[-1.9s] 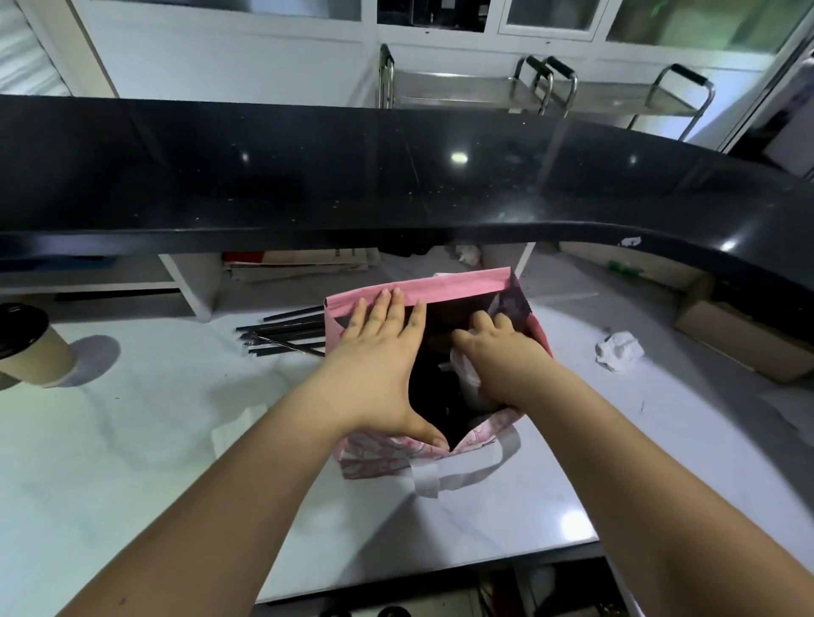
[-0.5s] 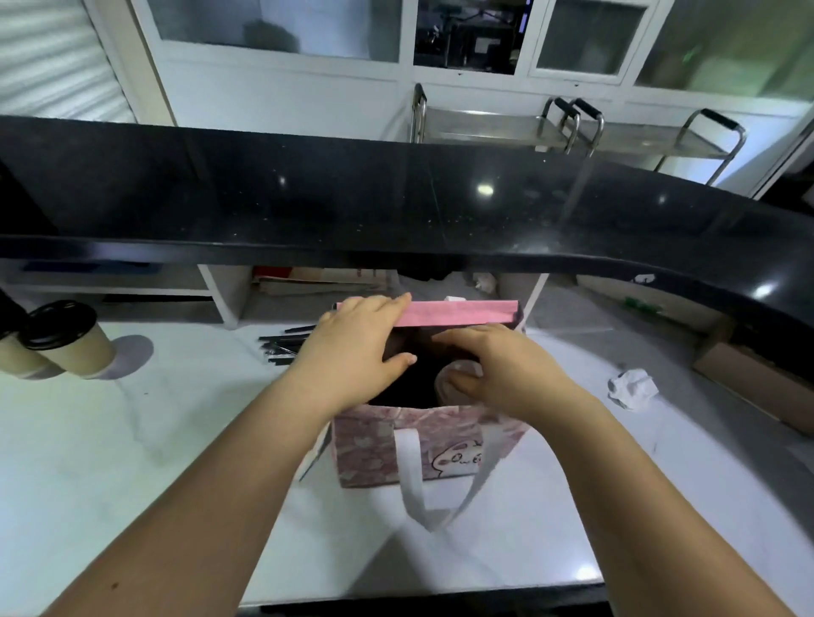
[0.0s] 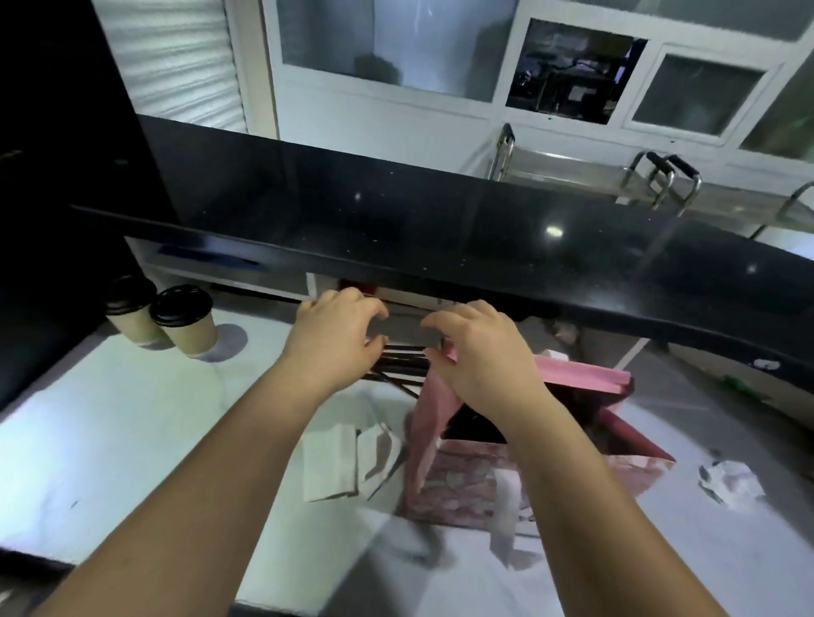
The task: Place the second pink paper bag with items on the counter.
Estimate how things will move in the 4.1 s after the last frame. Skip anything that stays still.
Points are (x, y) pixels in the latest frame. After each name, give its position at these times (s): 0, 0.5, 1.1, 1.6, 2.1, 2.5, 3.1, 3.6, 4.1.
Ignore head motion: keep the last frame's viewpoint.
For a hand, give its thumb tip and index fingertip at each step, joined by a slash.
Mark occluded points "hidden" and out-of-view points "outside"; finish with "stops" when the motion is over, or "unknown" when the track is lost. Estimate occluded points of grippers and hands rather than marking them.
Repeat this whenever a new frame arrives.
pink cat-print bag: (521, 445) (521, 445) (521, 445) (521, 445) (521, 445) (521, 445) (509, 457) (510, 455) (508, 449)
black wrapped straws: (397, 384) (397, 384) (379, 375) (377, 373) (348, 335) (374, 215) (571, 366) hidden hidden
left hand: (380, 329)/(382, 304) (282, 374)/(295, 357) (309, 378)/(323, 363) (304, 369)/(319, 355) (287, 343)/(300, 326) (341, 279)/(353, 257) (509, 424)/(504, 380) (526, 452)/(495, 349) (481, 460)/(461, 406)
right hand: (423, 341)/(414, 311) (333, 380)/(331, 363) (388, 395)/(385, 387) (376, 382)/(377, 376) (354, 348)/(350, 342) (378, 208)/(359, 220) (546, 356)/(534, 372) (539, 436)/(527, 421) (624, 492)/(613, 459)

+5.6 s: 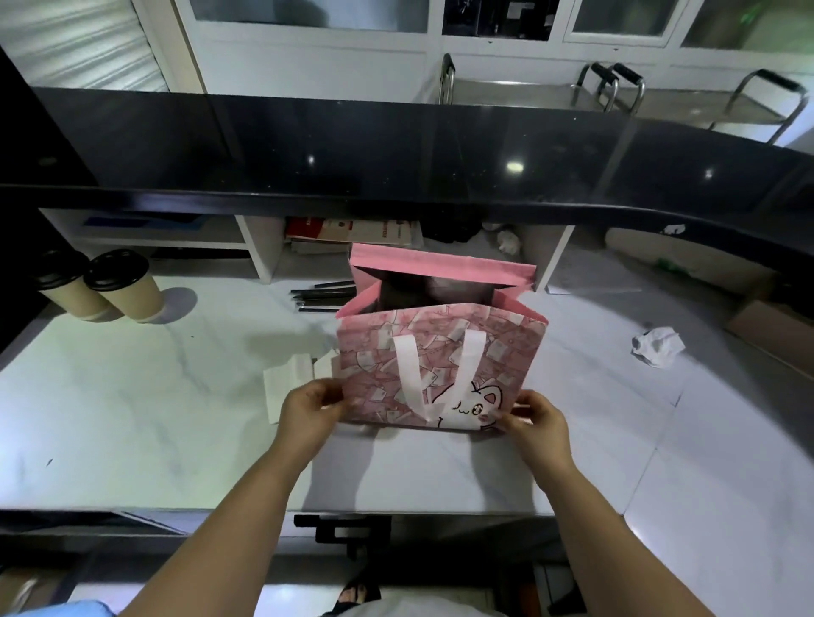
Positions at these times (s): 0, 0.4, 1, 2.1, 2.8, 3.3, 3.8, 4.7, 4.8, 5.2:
left hand: (358, 402)/(353, 393) (353, 358)/(342, 322) (363, 310)/(366, 297) (377, 311)/(366, 301) (373, 302)/(355, 273) (367, 301)/(363, 276) (361, 291)/(363, 271) (361, 305)/(362, 287) (370, 306)/(365, 286) (413, 295)/(428, 293)
right hand: (492, 414)/(500, 406) (515, 360)/(522, 334) (518, 321)/(512, 320) (454, 293)/(438, 253) (448, 257)/(442, 247) (513, 327)/(508, 316) (506, 298)/(501, 297) (508, 306)/(510, 296) (502, 305)/(506, 295) (448, 303)/(440, 296)

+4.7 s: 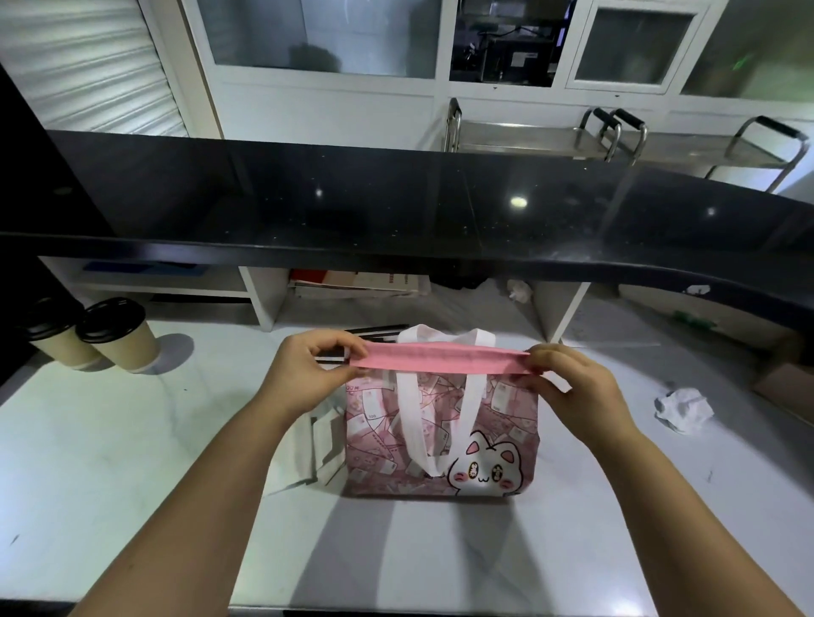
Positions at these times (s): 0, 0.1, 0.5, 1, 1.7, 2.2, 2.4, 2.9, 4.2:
pink cat-print bag: (441, 417) (442, 419) (445, 425) (438, 426) (456, 401) (446, 377) (446, 373) (456, 379) (490, 388)
left hand: (367, 372)/(369, 355) (376, 376)/(372, 355) (423, 364)/(440, 360) (401, 358)/(398, 358) (368, 326)/(387, 323) (472, 472)/(443, 414) (471, 461)/(443, 410) (427, 426)/(419, 420) (454, 463)/(453, 438)
right hand: (526, 376)/(528, 365) (520, 376)/(525, 364) (461, 372)/(452, 363) (491, 376)/(481, 372) (560, 355)/(543, 350) (490, 425)/(506, 389) (507, 430)/(512, 400) (503, 448)/(501, 435) (562, 448)/(561, 436)

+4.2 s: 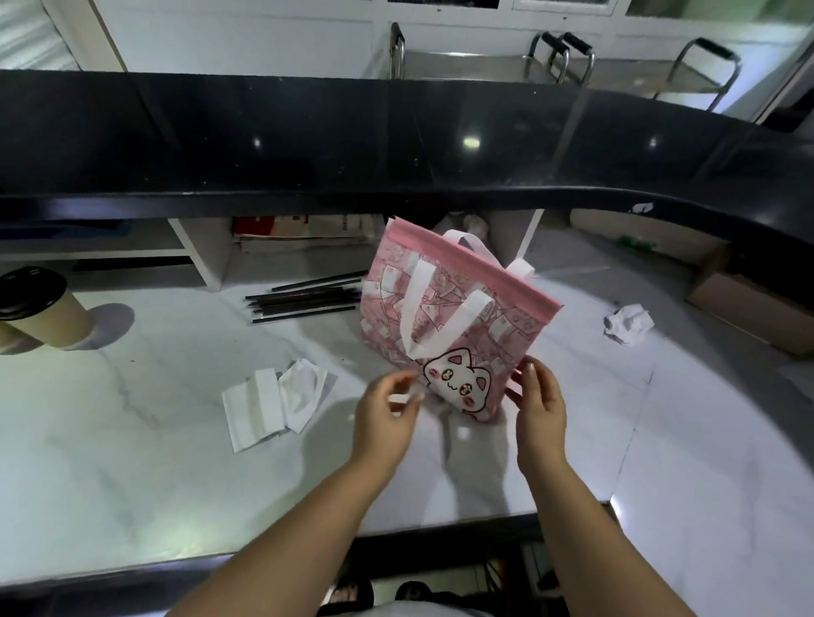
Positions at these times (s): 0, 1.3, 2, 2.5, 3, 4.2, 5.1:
pink cat-print bag: (452, 321) (458, 330) (456, 327) (454, 330) (462, 327) outside hidden
left hand: (423, 396)/(419, 373) (380, 362)/(377, 355) (387, 359)/(368, 325) (389, 279)/(380, 262) (380, 349)/(378, 346) (660, 261)/(670, 257) unknown
right hand: (522, 368)/(521, 358) (512, 383)/(516, 375) (519, 364)/(549, 342) (551, 298)/(556, 297) (531, 364)/(536, 359) outside unknown

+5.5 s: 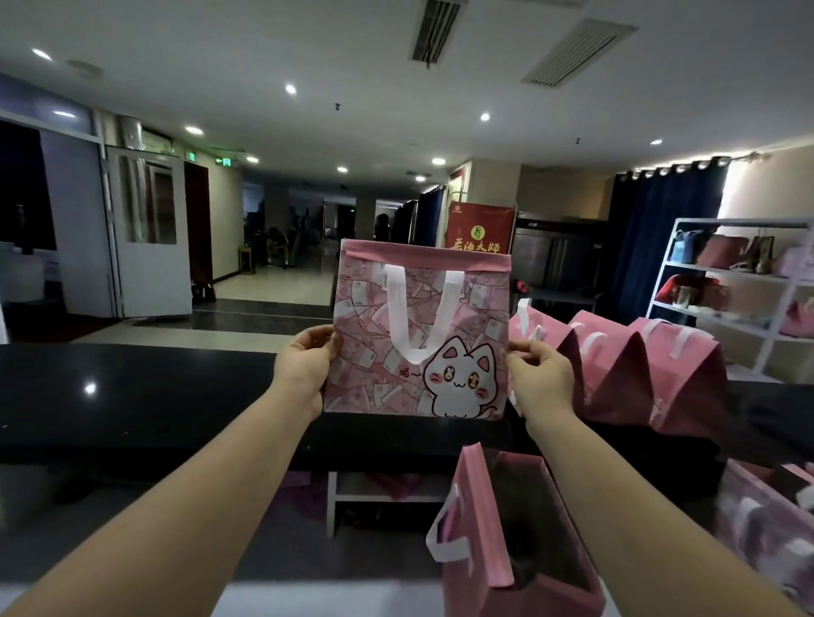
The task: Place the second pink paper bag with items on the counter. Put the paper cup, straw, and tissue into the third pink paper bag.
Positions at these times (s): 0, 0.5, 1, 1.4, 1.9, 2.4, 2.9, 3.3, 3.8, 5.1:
pink cat-print bag: (420, 331) (424, 347) (455, 363) (461, 362) (464, 369) (466, 370) (478, 363) (478, 370) stops
pink cat-print bag: (519, 541) (519, 541) (519, 541) (519, 541) (519, 541) (519, 541) (519, 541) (519, 541) (519, 541) (471, 575)
left hand: (339, 333)/(340, 330) (379, 358)/(380, 354) (471, 392)/(470, 380) (452, 372)/(435, 358) (463, 380)/(454, 374) (449, 410)/(445, 404) (460, 401)/(457, 392) (466, 396)/(460, 379) (486, 463)/(473, 437) outside
right hand: (504, 354)/(502, 347) (479, 370)/(472, 351) (469, 397)/(484, 365) (474, 376)/(484, 367) (483, 378)/(495, 377) (500, 402)/(503, 397) (520, 401)/(517, 389) (495, 395)/(483, 384) (518, 454)/(504, 434) (584, 544)/(563, 484)

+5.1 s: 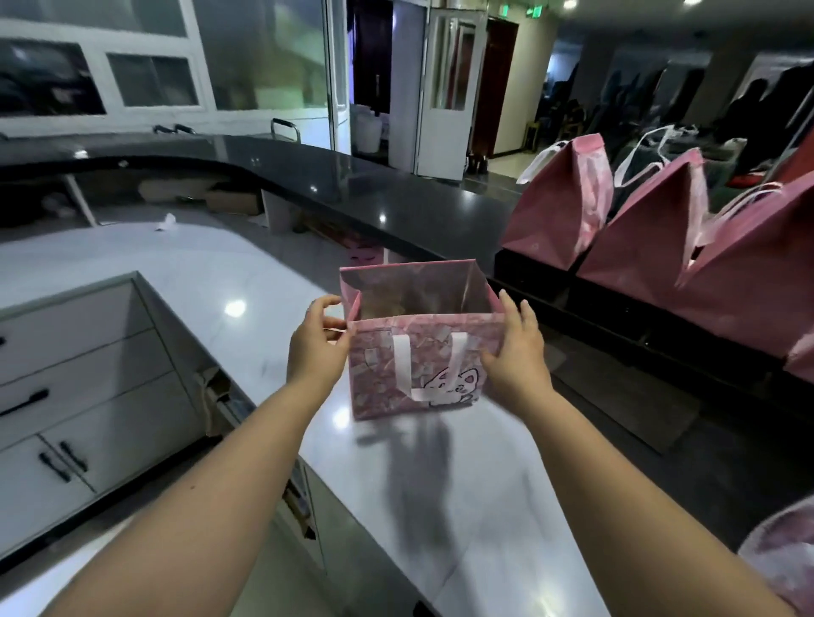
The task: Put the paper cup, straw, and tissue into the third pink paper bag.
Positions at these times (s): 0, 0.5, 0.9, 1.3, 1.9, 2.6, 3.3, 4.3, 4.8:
pink cat-print bag: (420, 343) (400, 347) (280, 353) (117, 369) (8, 367) outside (2, 244) outside outside
left hand: (354, 328)/(347, 310) (331, 336)/(330, 333) (154, 342)/(144, 339) outside outside outside outside outside outside
right hand: (487, 351)/(502, 298) (467, 334)/(465, 331) (320, 309)/(318, 308) (95, 304)/(88, 305) outside (22, 177)/(11, 170) outside outside outside

